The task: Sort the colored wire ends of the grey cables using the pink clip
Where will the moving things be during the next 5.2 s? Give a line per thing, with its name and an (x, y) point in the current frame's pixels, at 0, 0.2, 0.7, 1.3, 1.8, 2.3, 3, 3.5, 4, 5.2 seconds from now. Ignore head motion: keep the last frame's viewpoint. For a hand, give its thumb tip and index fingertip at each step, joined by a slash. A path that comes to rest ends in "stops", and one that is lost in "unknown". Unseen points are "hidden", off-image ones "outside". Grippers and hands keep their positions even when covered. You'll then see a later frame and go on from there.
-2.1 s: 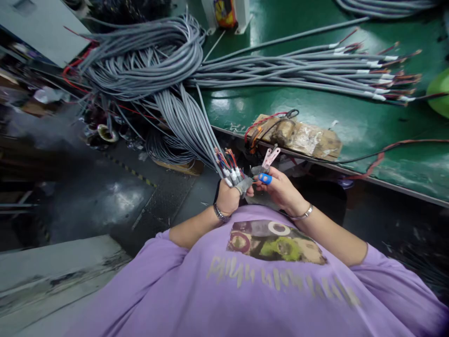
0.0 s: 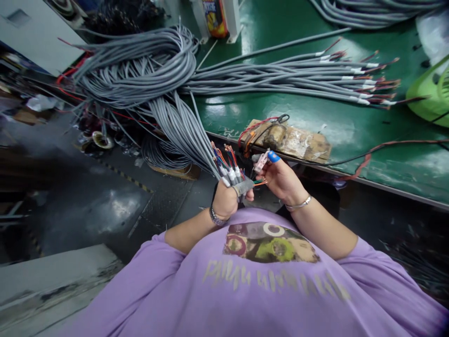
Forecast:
right hand: (270, 149)/(259, 160) (271, 149)/(260, 160) (268, 149)/(260, 157) (261, 175)/(257, 181) (258, 183)/(258, 182) (253, 179)/(255, 180) (262, 170)/(260, 174) (273, 155)/(270, 167) (271, 146)/(260, 157) (273, 145)/(259, 157)

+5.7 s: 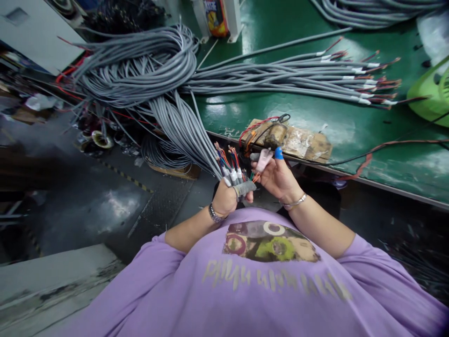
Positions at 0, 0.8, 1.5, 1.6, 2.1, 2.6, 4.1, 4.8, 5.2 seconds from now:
bundle of grey cables with colored wire ends: (191, 139) (193, 139) (192, 140) (191, 141) (193, 141) (193, 141) (193, 139) (190, 141) (186, 151)
left hand: (255, 183)/(251, 192) (258, 179)/(254, 186) (257, 184)/(252, 196) (256, 183)/(250, 193) (259, 178)/(254, 184) (258, 179)/(253, 184) (259, 178)/(255, 188) (256, 189)/(257, 188) (264, 211)/(259, 201)
right hand: (276, 146)/(258, 160) (274, 148)/(260, 157) (279, 145)/(259, 160) (273, 149)/(260, 160) (273, 148)/(261, 158) (273, 148)/(261, 158) (278, 146)/(261, 159) (276, 176)/(271, 175) (256, 196)/(257, 189)

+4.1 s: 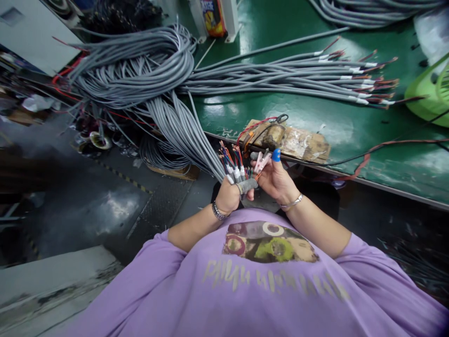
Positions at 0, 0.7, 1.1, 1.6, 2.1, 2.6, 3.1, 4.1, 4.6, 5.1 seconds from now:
bundle of grey cables with colored wire ends: (191, 140) (187, 142) (184, 153) (170, 160) (184, 150) (185, 147) stops
single grey cable with white sleeve: hidden hidden (211, 170) (240, 187) hidden hidden hidden hidden hidden hidden
left hand: (257, 180)/(254, 189) (255, 190)/(256, 189) (262, 212)/(258, 202) (184, 192)/(194, 197) (259, 197)/(259, 189) (254, 189)/(250, 193) (256, 192)/(248, 195) (249, 187)/(246, 194) (254, 194)/(246, 194) (256, 197)/(248, 199)
right hand: (277, 147)/(260, 159) (274, 177)/(269, 176) (254, 198)/(255, 191) (295, 176)/(298, 176) (254, 194)/(255, 192) (251, 186)/(257, 189) (247, 184)/(252, 183) (251, 184)/(253, 183) (243, 189)/(249, 188) (245, 187)/(250, 188)

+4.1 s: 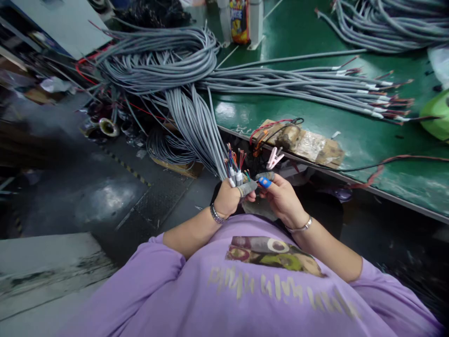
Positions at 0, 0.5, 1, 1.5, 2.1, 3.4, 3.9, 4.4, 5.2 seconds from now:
bundle of grey cables with colored wire ends: (200, 131) (201, 134) (202, 133) (200, 132) (202, 133) (204, 122) stops
left hand: (259, 182)/(253, 191) (262, 191)/(252, 191) (264, 193)/(255, 196) (257, 180)/(253, 188) (259, 185)/(254, 192) (262, 181)/(254, 187) (263, 178)/(257, 182) (269, 179)/(263, 181) (268, 175)/(259, 180)
right hand: (261, 179)/(262, 180) (252, 183)/(257, 184) (255, 181)/(259, 184) (258, 179)/(261, 182) (256, 177)/(260, 182) (288, 165)/(273, 176) (287, 148)/(267, 160) (288, 146)/(268, 157) (287, 143)/(270, 155)

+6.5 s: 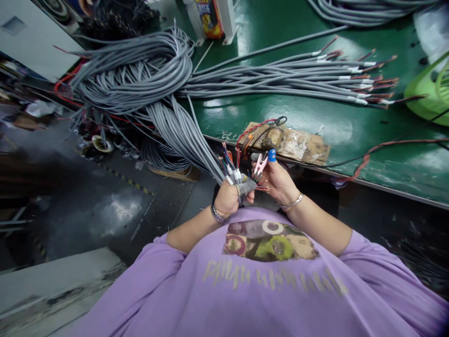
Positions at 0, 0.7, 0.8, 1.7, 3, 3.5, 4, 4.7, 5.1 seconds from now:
left hand: (257, 182)/(250, 189) (256, 180)/(250, 186) (256, 180)/(251, 186) (250, 183)/(246, 190) (246, 181)/(242, 188) (254, 179)/(248, 185) (255, 181)/(248, 188) (252, 178)/(247, 184) (253, 177)/(247, 185)

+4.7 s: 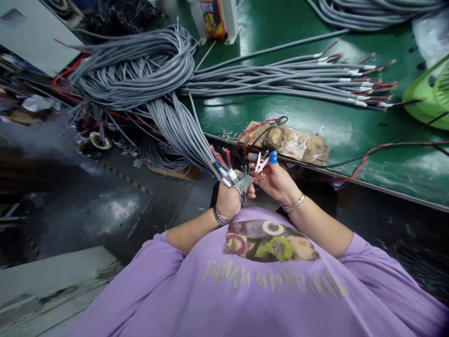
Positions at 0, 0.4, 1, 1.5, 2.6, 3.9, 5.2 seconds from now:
left hand: (253, 176)/(247, 183) (253, 176)/(247, 184) (257, 189)/(251, 197) (251, 181)/(249, 187) (250, 185)/(249, 195) (244, 179)/(243, 186) (262, 185)/(254, 190)
right hand: (270, 149)/(254, 165) (272, 148)/(254, 162) (255, 182)/(256, 183) (262, 182)/(258, 181) (246, 181)/(250, 183) (248, 181)/(255, 183) (274, 148)/(255, 157)

